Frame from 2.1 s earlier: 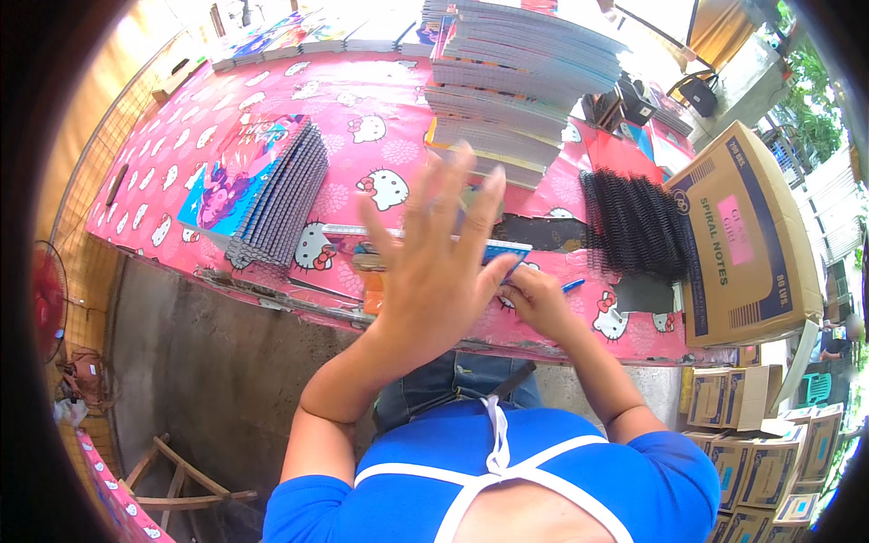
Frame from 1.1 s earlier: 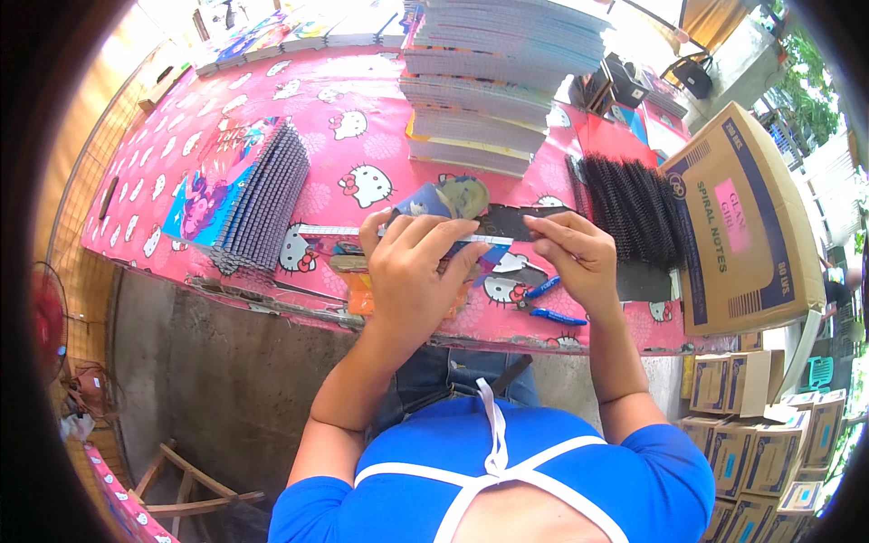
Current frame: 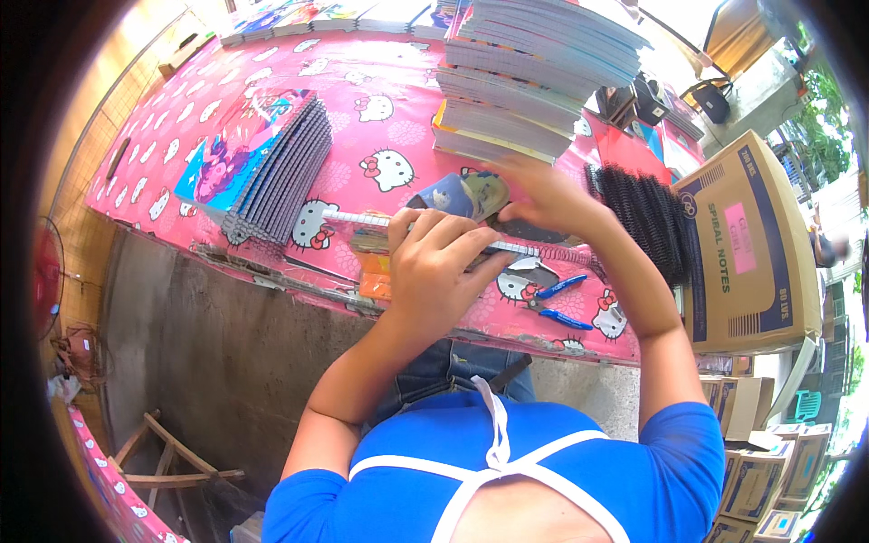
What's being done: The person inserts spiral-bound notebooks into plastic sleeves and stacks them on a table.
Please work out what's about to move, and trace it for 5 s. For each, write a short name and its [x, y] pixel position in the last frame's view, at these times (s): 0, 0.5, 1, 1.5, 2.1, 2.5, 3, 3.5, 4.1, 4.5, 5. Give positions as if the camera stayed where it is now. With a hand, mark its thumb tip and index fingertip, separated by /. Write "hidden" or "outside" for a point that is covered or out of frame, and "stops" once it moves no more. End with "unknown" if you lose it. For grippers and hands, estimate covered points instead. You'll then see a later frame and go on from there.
Glam Girl notebook: [429, 236] [422, 236] [445, 236] [431, 232] [443, 229] [458, 229] [401, 214] [414, 217] [243, 142] stops
Glam Girl notebook: hidden hidden hidden hidden hidden hidden hidden hidden outside outside [443, 147]
blue slide slipper: [462, 195] [524, 204] [530, 187] [518, 168] [454, 166] [437, 190] hidden hidden [442, 196] stops
blue-handled pliers: [550, 303] [550, 303] [550, 303] [550, 303] [550, 303] [550, 303] [544, 289] [488, 329] [550, 288] stops
black spiral coil: [559, 254] [545, 248] [533, 237] [512, 229] [469, 212] [467, 212] [479, 219] [486, 230] [275, 154] stops
left hand: [504, 261]/[489, 242] [498, 255]/[474, 235] [471, 248]/[445, 199] [435, 245]/[406, 217] [393, 215]/[358, 191] [378, 222]/[362, 194] [446, 288]/[441, 278] [451, 284]/[451, 278] [182, 159]/[177, 165] [165, 177]/[156, 168] [377, 131]/[378, 114]
right hand: [501, 207]/[487, 183] [548, 223]/[540, 198] [519, 217]/[512, 184] [489, 212]/[482, 184] [454, 198]/[442, 165] [472, 202]/[462, 166] [544, 310]/[552, 277] [499, 317]/[478, 314] [547, 233]/[561, 209] [550, 20]/outside [501, 211]/[506, 165]

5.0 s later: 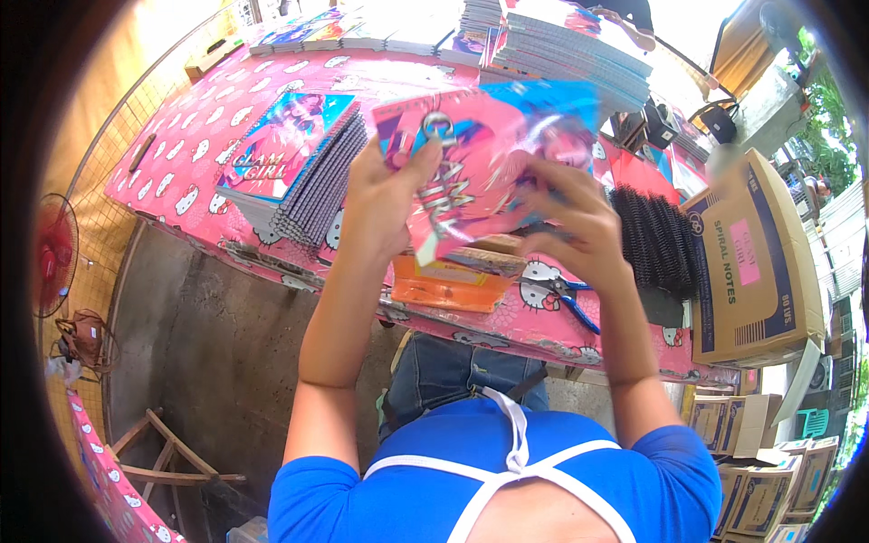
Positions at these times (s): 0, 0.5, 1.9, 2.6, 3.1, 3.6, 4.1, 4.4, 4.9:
Glam Girl notebook: [486, 160] [475, 236] [466, 236] [465, 248] [470, 243] [485, 246] [477, 246] [481, 237] [482, 240]
blue slide slipper: [473, 209] [473, 209] [473, 209] [474, 209] [586, 236] [537, 217] [518, 200] [558, 167] [516, 155]
black spiral coil: hidden hidden [574, 262] [564, 270] [577, 267] [555, 259] [538, 246] [524, 234] [495, 223]
left hand: [432, 139]/[430, 126] [430, 214]/[400, 163] [535, 261]/[531, 245] [529, 272]/[527, 254] [530, 264]/[511, 248] [505, 258]/[488, 216] [475, 244]/[447, 213] [463, 237]/[426, 205] [422, 223]/[397, 190]
right hand: [535, 220]/[542, 179] [521, 293]/[525, 258] [567, 269]/[560, 253] [516, 221]/[508, 197] [571, 238]/[573, 214] [549, 237]/[550, 212] [524, 224]/[521, 199] [526, 223]/[511, 191] [480, 210]/[464, 172]

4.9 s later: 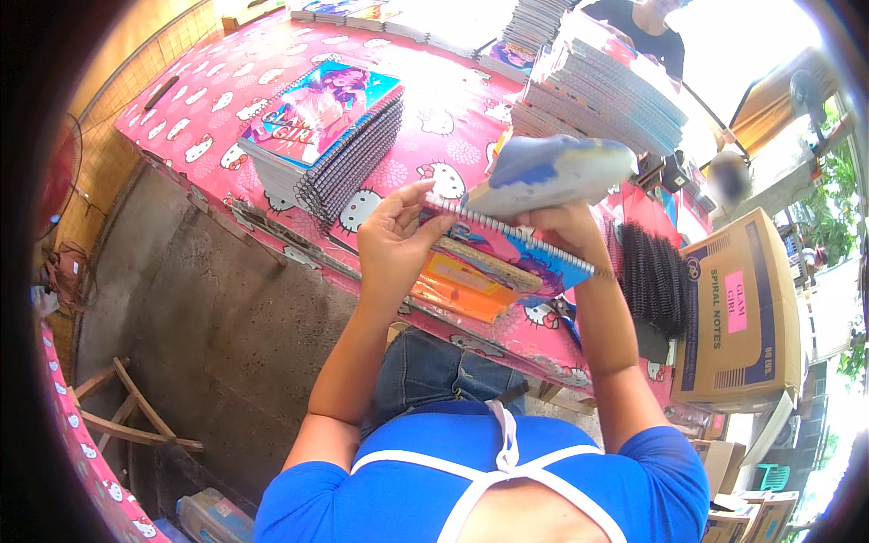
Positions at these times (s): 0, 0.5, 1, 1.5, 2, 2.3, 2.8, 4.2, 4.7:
Glam Girl notebook: [505, 248] [501, 229] [475, 218] [471, 226] [468, 223] [437, 71] [320, 122] [345, 100] [345, 100]
Glam Girl notebook: [627, 57] [627, 57] [627, 57] [627, 57] [627, 57] [627, 57] [627, 57] [553, 256] [501, 258]
blue slide slipper: [550, 174] [523, 204] [502, 228] stops
blue-handled pliers: [566, 318] [571, 319] [547, 321] [531, 327] [565, 306] [575, 326] stops
black spiral coil: [519, 235] [514, 210] [529, 245] [526, 252] [528, 245] [455, 204] [352, 154] [382, 123] [382, 123]
left hand: [451, 220]/[433, 182] [474, 204]/[456, 183] [493, 297]/[508, 283] [495, 297]/[508, 288] [507, 292]/[517, 281] [288, 144]/[256, 120] [215, 123]/[240, 123] [492, 244]/[505, 229] [463, 251]/[452, 190]
right hand: [505, 219]/[496, 179] [559, 310]/[576, 277] [538, 338]/[550, 304] [539, 330]/[522, 324] [541, 306]/[549, 270] [517, 62]/[519, 35] [378, 90]/[395, 70] [565, 273]/[588, 243] [531, 289]/[536, 270]

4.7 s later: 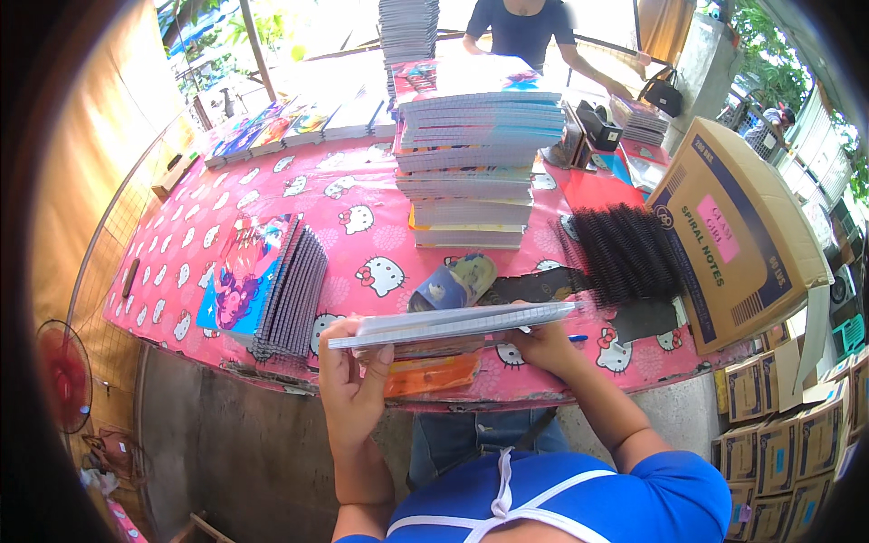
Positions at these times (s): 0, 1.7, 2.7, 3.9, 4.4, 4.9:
Glam Girl notebook: [451, 326] [431, 323] [435, 331] stops
black spiral coil: hidden [534, 308] [542, 311] [559, 318] [557, 316] [547, 319]
left hand: [393, 354]/[356, 311] [493, 326]/[485, 314] [498, 330]/[484, 316] [487, 329]/[481, 318] [486, 329]/[482, 317] [484, 331]/[479, 306]
right hand: [495, 336]/[490, 318] [544, 315]/[539, 298] [540, 324]/[528, 309] [522, 322]/[521, 305] [511, 321]/[514, 310] [506, 324]/[512, 315]

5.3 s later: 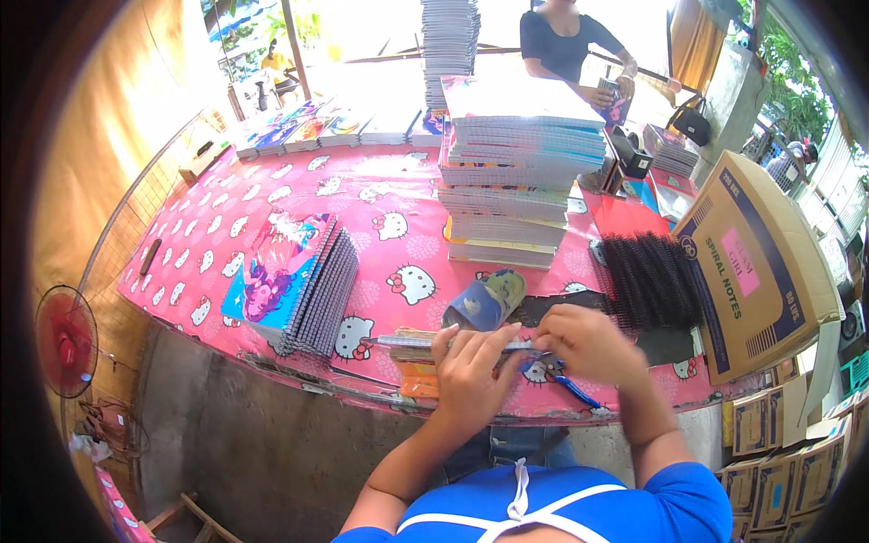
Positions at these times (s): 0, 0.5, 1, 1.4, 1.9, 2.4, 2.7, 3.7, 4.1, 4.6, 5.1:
Glam Girl notebook: [459, 345] [469, 342] [469, 342] [477, 344] [472, 336] [462, 336] [468, 341] [486, 351] [478, 350] [472, 347] [499, 341]
blue slide slipper: [486, 301] [481, 298] [625, 296] [535, 293] [511, 277] [477, 275] [479, 285] [463, 306] stops
black spiral coil: [563, 345] [553, 347] [558, 345] [535, 339] [512, 326] [492, 328] [487, 335] [567, 345] [559, 344] [548, 343] [510, 333]
left hand: [521, 353]/[519, 327] [513, 352]/[498, 331] [511, 351]/[495, 340] [485, 344]/[466, 327] [450, 343]/[424, 321] [420, 336]/[395, 314] [387, 328]/[380, 308] [442, 353]/[439, 342] [435, 352]/[434, 338] [437, 345]/[429, 324] [434, 335]/[431, 314]
right hand: [542, 342]/[544, 334] [514, 314]/[508, 294] [569, 288]/[551, 275] [541, 317]/[535, 289] [514, 309]/[494, 277] [486, 314]/[464, 278] [470, 317]/[458, 291] [464, 366]/[464, 334] [452, 362]/[452, 336] [462, 355]/[446, 328] [653, 180]/[665, 161]

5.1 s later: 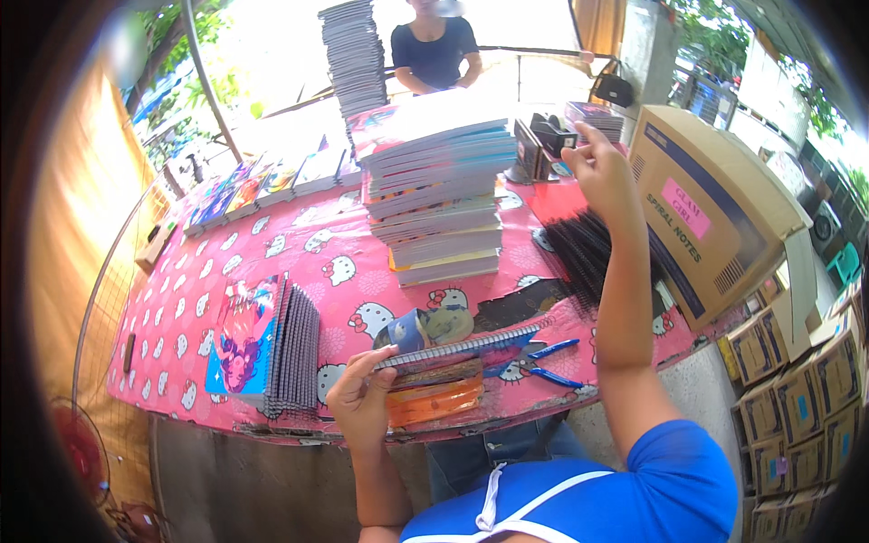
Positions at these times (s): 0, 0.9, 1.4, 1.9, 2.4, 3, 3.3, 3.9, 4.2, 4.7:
Glam Girl notebook: [455, 357] [453, 357] [438, 374] [435, 382] [356, 347] [250, 329] [250, 334] [240, 338] stops
Glam Girl notebook: [426, 121] [426, 121] [426, 121] [426, 121] [426, 121] [426, 121] [426, 121] [403, 131] [405, 185] [425, 303]
black spiral coil: [464, 346] [458, 348] [439, 374] [437, 383] [342, 330] [288, 326] [286, 330] [274, 337] stops
left hand: [394, 368]/[385, 349] [385, 367]/[365, 344] [366, 375]/[355, 374] [361, 375]/[352, 378] [251, 389]/[246, 393] [198, 361]/[201, 369] [198, 365]/[198, 370] [298, 333]/[304, 300] [336, 311]/[361, 285] [370, 336]/[362, 310]
right hand: [563, 160]/[572, 138] [577, 138]/[598, 161] [581, 143]/[584, 137] [588, 145]/[581, 124] [607, 162]/[599, 146] [530, 237]/[509, 212] [450, 207]/[434, 181] [423, 154]/[402, 148] [435, 235]/[403, 222] [466, 374]/[439, 365]

